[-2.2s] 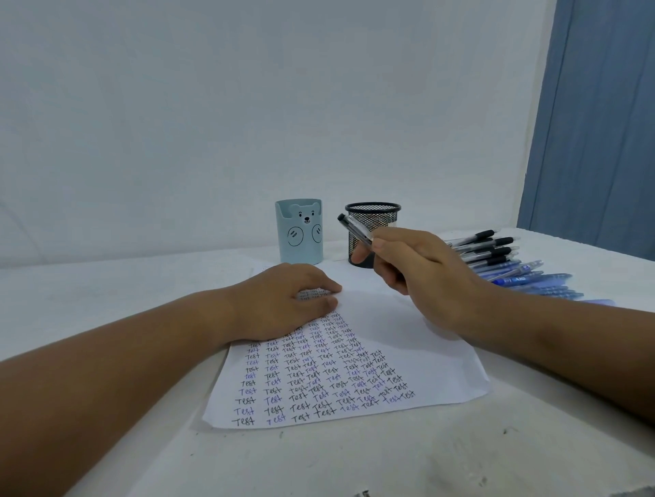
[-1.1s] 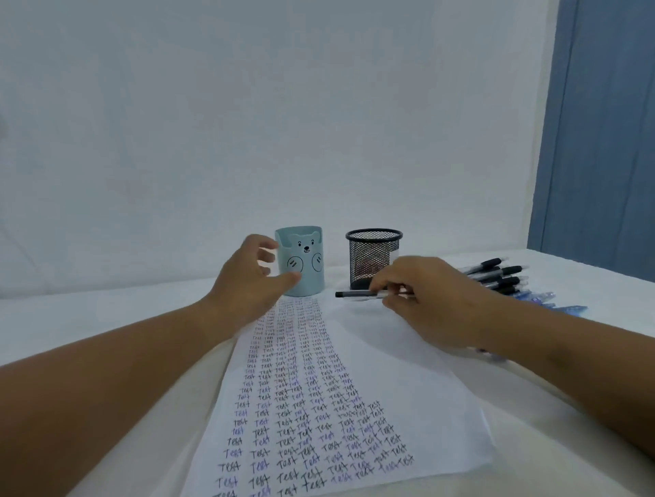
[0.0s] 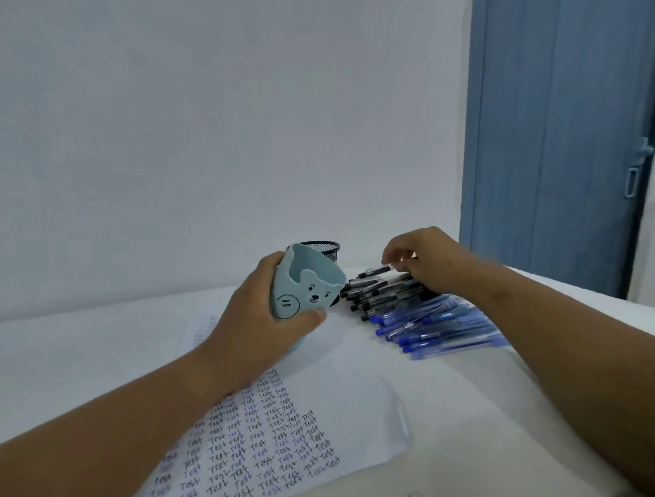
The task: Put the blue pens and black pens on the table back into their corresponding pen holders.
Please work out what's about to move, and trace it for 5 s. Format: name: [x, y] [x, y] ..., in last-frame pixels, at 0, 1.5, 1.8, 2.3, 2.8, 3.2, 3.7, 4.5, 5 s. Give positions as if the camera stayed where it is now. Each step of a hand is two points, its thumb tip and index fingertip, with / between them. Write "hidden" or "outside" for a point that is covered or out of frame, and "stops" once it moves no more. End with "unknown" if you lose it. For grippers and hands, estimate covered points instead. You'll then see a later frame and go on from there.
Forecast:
light blue bear pen holder: [304, 291] [308, 295] [312, 292] [318, 293] [315, 294] [315, 295] [315, 296] [314, 295] [317, 286]
bunch of blue pens: hidden hidden hidden [423, 322] [416, 324] [421, 326] [427, 322] [410, 288] [424, 192]
left hand: [327, 309]/[306, 258] [336, 314]/[299, 261] [336, 311]/[300, 258] [338, 316]/[302, 261] [335, 315]/[301, 262] [336, 316]/[300, 262] [337, 316]/[301, 259] [336, 315]/[301, 259] [343, 315]/[306, 250]
right hand: [408, 263]/[386, 264] [402, 268]/[375, 267] [432, 341]/[396, 302] [434, 345]/[402, 317] [437, 346]/[399, 317] [434, 347]/[405, 322] [414, 346]/[420, 328] [382, 300]/[407, 296] [400, 193]/[402, 202]

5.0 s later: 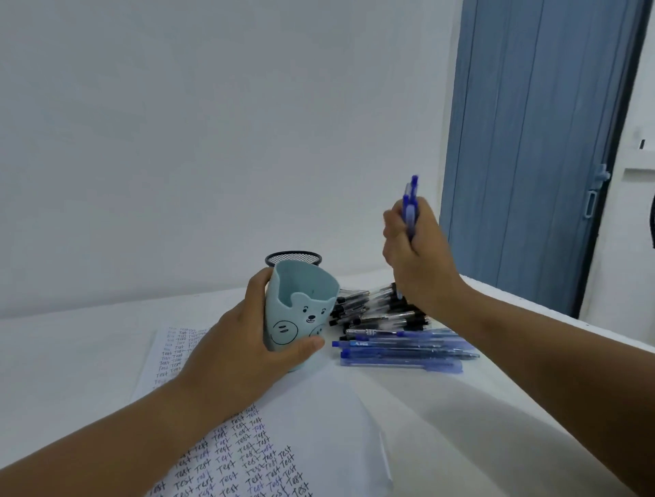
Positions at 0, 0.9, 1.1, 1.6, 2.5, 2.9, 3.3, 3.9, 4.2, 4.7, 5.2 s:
bunch of blue pens: [410, 213] [296, 266] [298, 268] [305, 272] [310, 270] [310, 263] hidden hidden hidden hidden hidden
bunch of blue pens: [401, 350] [401, 350] [401, 350] [383, 337] [380, 212] [363, 225] [344, 263] [340, 264] [336, 271] [334, 274] [333, 276]
bunch of blue pens: hidden hidden hidden hidden [376, 364] [376, 364] [376, 364] [376, 364] [376, 364] [376, 364] [384, 374]
left hand: [324, 341]/[287, 267] [315, 326]/[277, 268] [314, 326]/[278, 268] [315, 333]/[280, 266] [315, 327]/[273, 268] [323, 326]/[280, 266] [316, 319]/[275, 268] [321, 324]/[285, 269] [318, 326]/[283, 272] [318, 325]/[279, 273] [314, 324]/[279, 276]
right hand: [386, 212]/[388, 222] [355, 212]/[341, 226] [375, 301]/[368, 290] [386, 338]/[394, 340] [374, 196]/[374, 185] [354, 206]/[352, 199] [317, 232]/[335, 218] [315, 225]/[352, 218] [358, 217]/[342, 217] [393, 367]/[389, 337] [383, 367]/[388, 360]

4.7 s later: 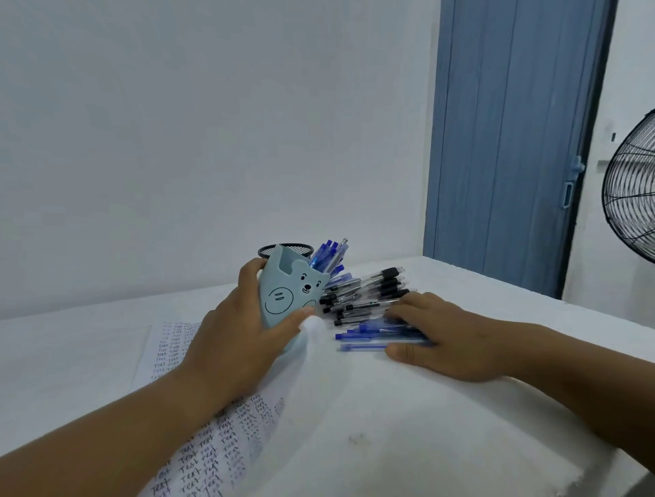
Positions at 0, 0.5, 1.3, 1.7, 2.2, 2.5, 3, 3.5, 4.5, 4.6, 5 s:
light blue bear pen holder: [290, 293] [287, 294] [287, 294] [289, 293] [291, 294] [288, 292] [288, 292] [288, 292] [197, 299] [176, 303] [171, 306]
bunch of blue pens: [386, 334] [378, 337] [402, 178] [329, 197] [326, 202] [335, 191] [321, 208] [318, 220] hidden hidden hidden
left hand: [313, 309]/[273, 262] [309, 308]/[273, 265] [311, 308]/[276, 283] [315, 307]/[278, 281] [314, 307]/[279, 279] [311, 305]/[276, 281] [309, 303]/[275, 278] [313, 305]/[276, 277] [228, 297]/[176, 276] [208, 303]/[156, 281] [202, 280]/[125, 247]
right hand: [386, 347]/[382, 322] [377, 348]/[381, 342] [391, 181]/[385, 171] [323, 202]/[321, 195] [335, 181]/[327, 188] [349, 159]/[339, 168] [306, 174]/[334, 174] [353, 186]/[348, 168] [258, 359]/[255, 331] [254, 366]/[252, 341] [253, 369]/[247, 344]

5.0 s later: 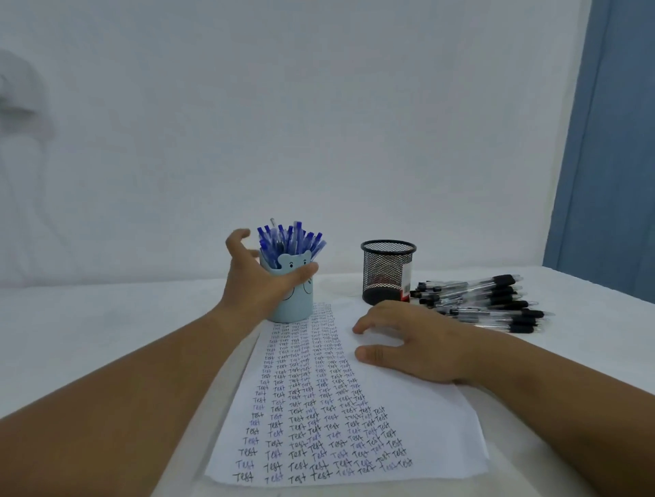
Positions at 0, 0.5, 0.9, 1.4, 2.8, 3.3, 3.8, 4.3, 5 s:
black mesh pen holder: [388, 272] [388, 272] [390, 272] [374, 268] [404, 273] [430, 270] [402, 263] [383, 262] [392, 270]
bunch of black pens: hidden hidden [466, 291] [457, 294] [488, 254] [491, 237] [432, 247] [414, 257] [424, 268]
left hand: [317, 266]/[257, 233] [403, 270]/[371, 218] [419, 258]/[364, 238] [405, 263]/[359, 225] [435, 292]/[400, 230] [461, 293]/[420, 228] [437, 269]/[383, 224] [414, 274]/[370, 223] [423, 287]/[383, 231]
right hand: [359, 352]/[350, 330] [401, 293]/[393, 285] [457, 313]/[446, 260] [432, 302]/[441, 286] [465, 245]/[478, 244] [514, 196]/[489, 213] [449, 205]/[473, 211] [460, 338]/[454, 282] [453, 344]/[476, 331]

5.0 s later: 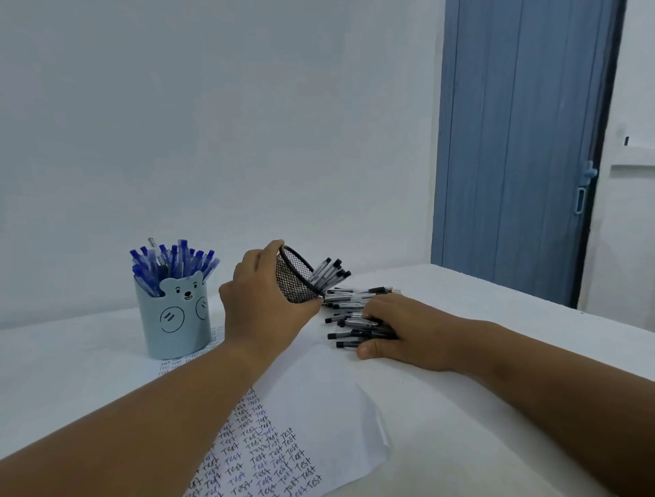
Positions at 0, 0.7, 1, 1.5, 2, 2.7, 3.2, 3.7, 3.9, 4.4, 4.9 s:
black mesh pen holder: [294, 283] [290, 282] [288, 281] [284, 280] [287, 281] [298, 283] [302, 281] [295, 277] [309, 281] [299, 279] [310, 284]
bunch of black pens: [370, 332] [363, 326] [363, 320] [403, 268] [398, 267] [427, 212] [365, 203] [337, 244] [359, 228] [336, 245] [340, 260]
left hand: [325, 297]/[281, 244] [323, 293]/[276, 243] [320, 293]/[273, 243] [316, 289]/[269, 243] [318, 292]/[272, 244] [333, 297]/[289, 245] [337, 296]/[290, 242] [328, 285]/[275, 242] [342, 292]/[294, 243] [334, 286]/[280, 243] [345, 294]/[302, 246]
right hand: [355, 350]/[375, 333] [356, 341]/[359, 325] [358, 338]/[351, 316] [389, 243]/[394, 220] [372, 245]/[374, 229] [401, 175]/[407, 193] [344, 177]/[357, 182] [313, 218]/[315, 238] [348, 187]/[338, 212] [296, 238]/[332, 233] [351, 186]/[380, 197]

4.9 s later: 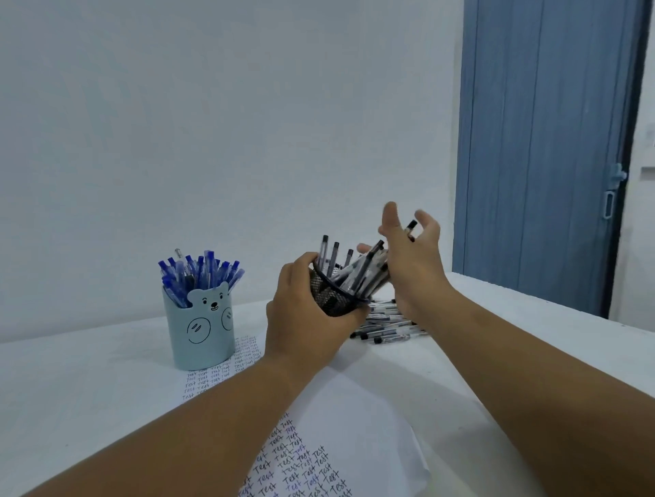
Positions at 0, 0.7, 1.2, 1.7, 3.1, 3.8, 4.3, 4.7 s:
black mesh pen holder: [335, 295] [344, 299] [330, 290] [338, 292] [313, 292] [313, 292] [354, 301] [360, 299]
bunch of black pens: [364, 271] [362, 273] [351, 272] [364, 279] [344, 278] [346, 279] [392, 300] hidden
bunch of black pens: hidden hidden hidden hidden [394, 336] [404, 265] [457, 227] [411, 230]
left hand: [371, 306]/[327, 257] [380, 318]/[341, 260] [369, 303]/[314, 251] [375, 309]/[325, 254] [352, 302]/[299, 256] [351, 304]/[301, 256] [384, 326]/[349, 262] [391, 320]/[353, 263]
right hand: [377, 196]/[404, 206] [328, 244]/[348, 221] [360, 235]/[367, 213] [353, 256]/[363, 249] [395, 349]/[387, 335] [396, 277]/[385, 278] [469, 206]/[472, 202] [387, 224]/[408, 211]

